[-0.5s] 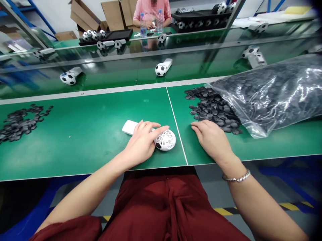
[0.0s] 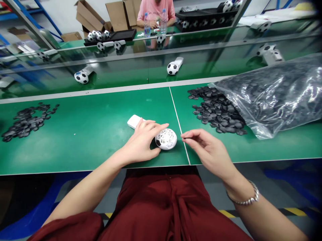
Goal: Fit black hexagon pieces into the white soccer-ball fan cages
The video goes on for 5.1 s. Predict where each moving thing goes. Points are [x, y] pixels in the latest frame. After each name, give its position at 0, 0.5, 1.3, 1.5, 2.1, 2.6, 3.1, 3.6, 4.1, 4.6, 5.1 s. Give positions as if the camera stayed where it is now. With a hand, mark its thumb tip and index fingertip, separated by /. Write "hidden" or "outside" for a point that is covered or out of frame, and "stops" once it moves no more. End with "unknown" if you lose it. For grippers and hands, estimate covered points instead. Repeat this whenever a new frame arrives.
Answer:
white soccer-ball handheld fan: [154, 134] [155, 133] [155, 134] [157, 132] [161, 132] [163, 132] stops
black hexagon piece: [183, 139] [169, 147] [169, 146] [166, 149] [163, 150] [158, 150] stops
black hexagon piece: hidden hidden hidden hidden [206, 121] [182, 140] [178, 143] [176, 149] [184, 143] [178, 147] [169, 149]
left hand: [157, 146]/[169, 126] [172, 153]/[169, 128] [171, 151]/[169, 129] [167, 152]/[170, 130] [170, 156]/[174, 132] [165, 154]/[175, 135] [168, 154]/[174, 133] [164, 154]/[176, 135] [165, 154]/[176, 136] [165, 154]/[176, 135] [171, 155]/[176, 135]
right hand: [187, 139]/[185, 139] [172, 146]/[172, 148] [190, 128]/[189, 125] [205, 119]/[205, 117] [209, 121]/[202, 119] [184, 141]/[180, 141] [182, 144]/[178, 143] [178, 148]/[175, 147] [184, 144]/[180, 140] [180, 146]/[179, 146] [171, 149]/[173, 150]

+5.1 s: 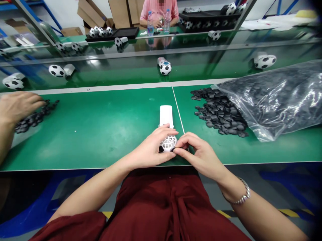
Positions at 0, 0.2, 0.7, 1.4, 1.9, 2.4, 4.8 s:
white soccer-ball handheld fan: [168, 131] [167, 130] [171, 129] [171, 134] [170, 137] [169, 136] [197, 104]
black hexagon piece: [161, 149] [161, 149] [161, 147] [153, 145] hidden hidden hidden
black hexagon piece: [173, 149] [172, 149] [172, 148] [163, 153] [153, 149] [152, 148] hidden
black hexagon piece: hidden hidden hidden [211, 123] [190, 136] [168, 147] hidden
left hand: [175, 155]/[180, 135] [173, 153]/[179, 136] [176, 153]/[177, 138] [162, 155]/[170, 137] [160, 153]/[167, 136] [161, 153]/[167, 134] [193, 108]/[185, 109]
right hand: [175, 149]/[177, 150] [174, 147]/[177, 149] [206, 125]/[207, 125] [212, 125]/[210, 122] [193, 137]/[192, 136] [172, 149]/[168, 150] [189, 140]/[190, 124]

